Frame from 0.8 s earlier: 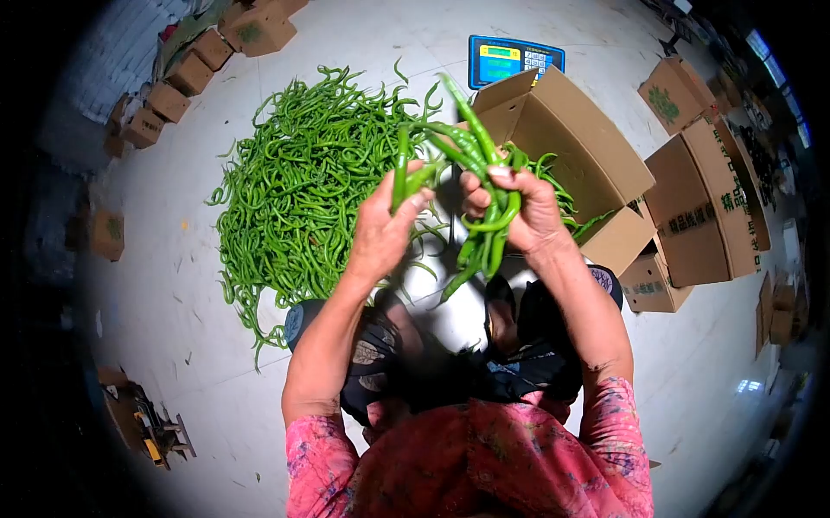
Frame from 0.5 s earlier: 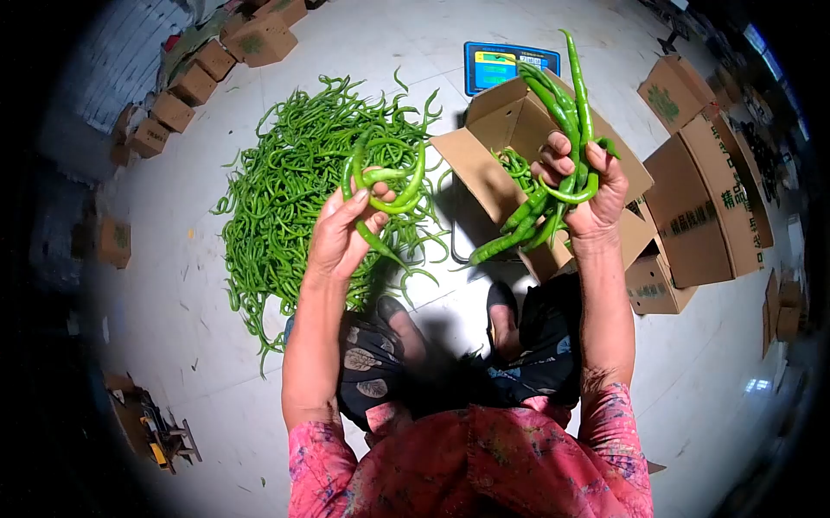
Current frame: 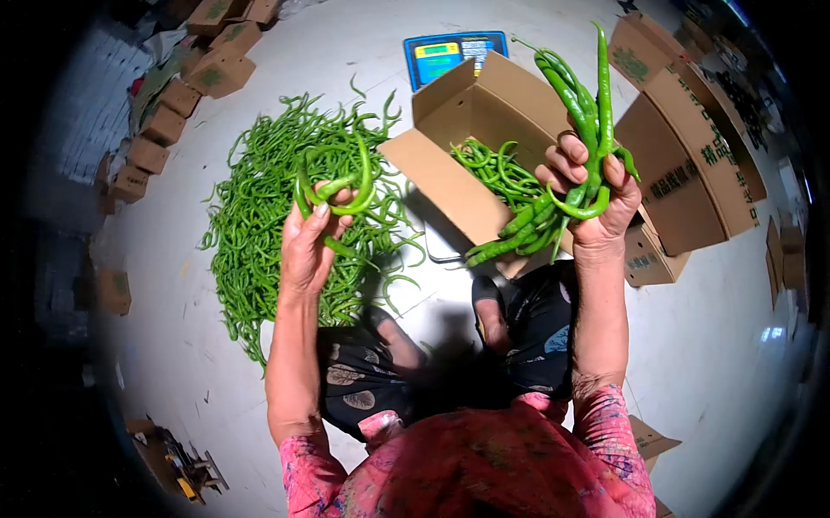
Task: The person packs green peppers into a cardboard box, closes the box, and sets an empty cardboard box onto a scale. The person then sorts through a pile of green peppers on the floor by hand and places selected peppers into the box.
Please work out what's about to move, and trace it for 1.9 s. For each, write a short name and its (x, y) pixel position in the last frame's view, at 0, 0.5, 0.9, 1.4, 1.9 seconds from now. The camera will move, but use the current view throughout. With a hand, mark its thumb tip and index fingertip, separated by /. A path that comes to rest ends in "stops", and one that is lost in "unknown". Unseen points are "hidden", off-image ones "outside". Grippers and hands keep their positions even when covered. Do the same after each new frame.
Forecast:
large bunch of green peppers: (580, 162) (607, 156) (582, 143) (489, 152) (448, 171)
small handful of curved green peppers: (337, 190) (464, 115) hidden hidden hidden
left hand: (323, 205)/(326, 182) (439, 115)/(435, 92) (507, 134)/(502, 108) (470, 125)/(465, 135) (430, 158)/(435, 155)
right hand: (627, 165)/(578, 135) (644, 154)/(608, 133) (605, 148)/(579, 112) (490, 171)/(473, 126) (430, 188)/(434, 149)

